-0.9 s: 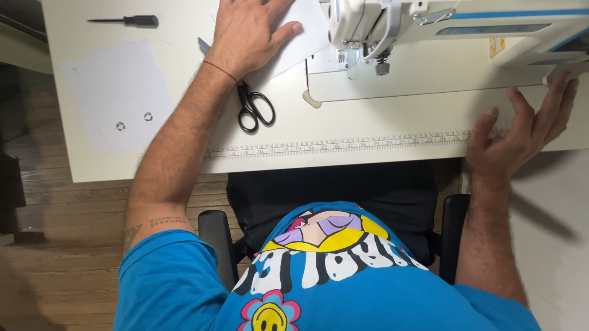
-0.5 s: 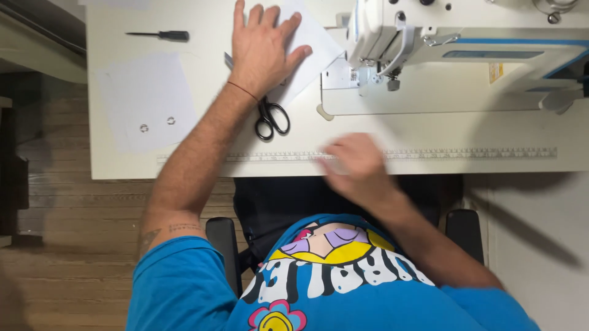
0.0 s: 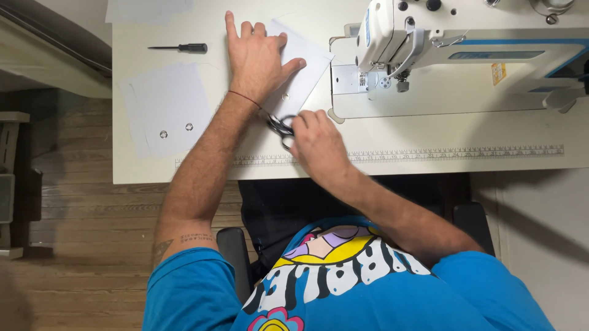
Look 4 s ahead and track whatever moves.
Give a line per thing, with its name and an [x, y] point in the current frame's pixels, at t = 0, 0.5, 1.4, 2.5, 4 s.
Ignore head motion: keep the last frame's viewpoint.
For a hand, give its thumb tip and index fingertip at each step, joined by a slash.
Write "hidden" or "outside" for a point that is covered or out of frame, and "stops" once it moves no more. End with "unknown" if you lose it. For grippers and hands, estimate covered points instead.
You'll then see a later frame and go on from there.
black-handled scissors: [274, 123] [356, 154] [347, 135] [384, 141] [321, 164]
white fabric piece with two eyelets: [296, 74] [286, 116] [294, 141] [293, 165] [254, 169]
left hand: [308, 62]/[279, 42] [299, 99]/[262, 106] [305, 122]/[269, 110] [329, 183]/[338, 164] [235, 140]/[233, 132]
right hand: [297, 142]/[296, 127] [368, 181]/[380, 184] [352, 144]/[362, 174] [390, 172]/[398, 184] [337, 174]/[344, 204]

